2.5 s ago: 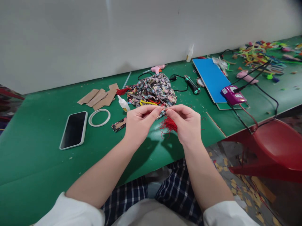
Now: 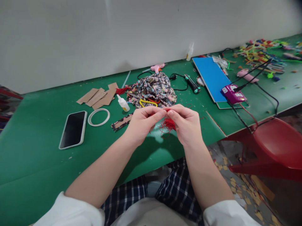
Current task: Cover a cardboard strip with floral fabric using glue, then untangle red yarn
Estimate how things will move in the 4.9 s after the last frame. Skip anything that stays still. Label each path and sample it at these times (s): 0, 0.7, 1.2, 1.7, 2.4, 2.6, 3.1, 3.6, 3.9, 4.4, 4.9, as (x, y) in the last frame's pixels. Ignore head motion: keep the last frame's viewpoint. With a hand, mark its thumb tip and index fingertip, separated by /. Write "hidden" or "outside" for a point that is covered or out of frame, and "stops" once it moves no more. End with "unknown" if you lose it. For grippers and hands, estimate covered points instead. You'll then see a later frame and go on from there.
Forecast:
small bunch of red yarn strands: (167, 110) (167, 112) (167, 112) (175, 113) (166, 113) (165, 115) (174, 110) (187, 107) (184, 108) (178, 112) (163, 115)
left hand: (166, 111)/(166, 117) (170, 113)/(166, 119) (168, 112)/(166, 119) (168, 120)/(164, 126) (167, 117)/(169, 104) (169, 118)/(171, 114) (164, 120)/(162, 120) (161, 125)/(163, 123) (161, 123)/(160, 124) (157, 116)/(156, 118) (160, 116)/(159, 118)
right hand: (167, 112)/(167, 110) (166, 113)/(167, 111) (167, 114)/(170, 113) (181, 105)/(182, 106) (168, 111)/(168, 111) (168, 110)/(168, 109) (183, 100)/(185, 101) (192, 98)/(194, 99) (189, 99)/(191, 100) (178, 107)/(179, 107) (163, 116)/(162, 117)

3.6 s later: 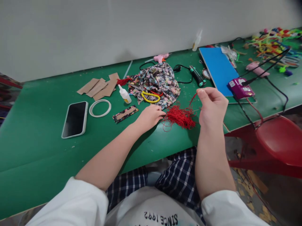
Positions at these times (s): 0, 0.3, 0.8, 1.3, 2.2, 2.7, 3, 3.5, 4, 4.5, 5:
small bunch of red yarn strands: (193, 99) (189, 100) (182, 104) (166, 107) (165, 107) (166, 108) (168, 102) (169, 100) (169, 100) (168, 102) (170, 103)
left hand: (163, 118)/(165, 116) (163, 116)/(162, 117) (160, 108)/(159, 110) (164, 108)/(162, 109) (165, 106)/(164, 107) (161, 99)/(167, 96) (171, 106)/(170, 97) (170, 103)/(167, 101) (169, 103)/(168, 102) (167, 104)/(169, 103) (172, 107)/(173, 101)
right hand: (199, 89)/(200, 91) (195, 90)/(197, 92) (183, 99)/(184, 99) (166, 108)/(166, 109) (165, 108)/(165, 109) (167, 105)/(168, 106) (170, 102)/(171, 102) (170, 100)/(170, 100) stops

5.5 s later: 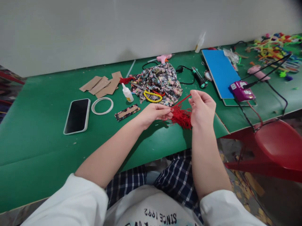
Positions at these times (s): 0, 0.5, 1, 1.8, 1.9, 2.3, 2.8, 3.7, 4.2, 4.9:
small bunch of red yarn strands: (181, 102) (186, 102) (181, 103) (183, 102) (184, 102) (184, 101) (183, 101) (167, 106) stops
left hand: (174, 110)/(172, 111) (170, 114)/(172, 112) (170, 108)/(172, 104) (154, 96)/(155, 94) (155, 102)/(156, 99) (163, 120)/(163, 115) (164, 115)/(162, 117) (165, 105)/(164, 105) (169, 106)/(170, 104) (168, 99)/(167, 100)
right hand: (192, 90)/(192, 92) (195, 90)/(196, 91) (183, 96)/(185, 95) (188, 92)/(188, 94) (190, 91)/(190, 93) (190, 92)/(190, 94) (187, 92)/(188, 94) (168, 111)/(167, 112) (171, 107)/(172, 106) (167, 109)/(168, 110)

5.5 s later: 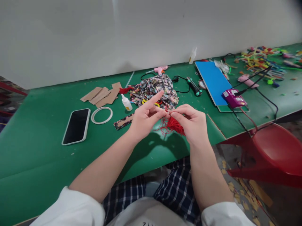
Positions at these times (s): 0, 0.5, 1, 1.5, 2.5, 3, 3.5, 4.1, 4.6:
small bunch of red yarn strands: (168, 115) (169, 114) (170, 115) (171, 115) (171, 117) (178, 115) (167, 115) stops
left hand: (167, 113)/(164, 91) (168, 114)/(164, 92) (170, 115)/(167, 94) (171, 116)/(170, 97) (171, 119)/(172, 100) (169, 115)/(169, 99) (163, 109)/(156, 91) (168, 114)/(164, 98) (170, 114)/(166, 99)
right hand: (171, 113)/(170, 113) (169, 115)/(169, 115) (173, 112)/(173, 111) (172, 113)/(172, 112) (172, 114)/(172, 114) (188, 105)/(188, 108) (178, 111)/(178, 111) (169, 115)/(169, 114) (169, 117)/(169, 116)

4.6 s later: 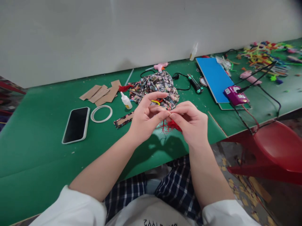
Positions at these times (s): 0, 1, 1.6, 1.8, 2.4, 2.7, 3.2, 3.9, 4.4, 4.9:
small bunch of red yarn strands: (168, 115) (170, 115) (170, 118) (170, 119) (170, 119) (170, 118) (172, 117) (175, 115) (173, 115) (172, 117)
left hand: (171, 112)/(166, 96) (169, 121)/(178, 105) (168, 122)/(181, 113) (166, 122)/(180, 114) (166, 122)/(177, 117) (167, 123)/(178, 116) (169, 123)/(177, 115) (163, 101)/(162, 100) (174, 117)/(167, 100) (174, 120)/(168, 106)
right hand: (170, 115)/(170, 114) (173, 112)/(173, 113) (170, 114)/(170, 115) (169, 116)/(170, 117) (170, 118)/(170, 119) (170, 117)/(170, 117) (170, 118)/(171, 119) (179, 108)/(180, 111) (175, 113)/(176, 115) (173, 117)/(174, 119)

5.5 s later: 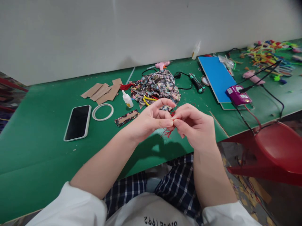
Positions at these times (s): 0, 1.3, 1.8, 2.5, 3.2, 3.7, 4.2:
small bunch of red yarn strands: (172, 124) (175, 113) (179, 113) (177, 116) (172, 128) (174, 130) (173, 126)
left hand: (175, 124)/(173, 106) (180, 118)/(179, 120) (180, 115)/(176, 118) (180, 120)/(177, 122) (176, 132)/(173, 137) stops
right hand: (173, 121)/(174, 122) (178, 111)/(177, 113) (179, 114)/(179, 99) (176, 119)/(175, 114) (171, 134)/(169, 128) (171, 134)/(173, 129) (170, 131)/(177, 125)

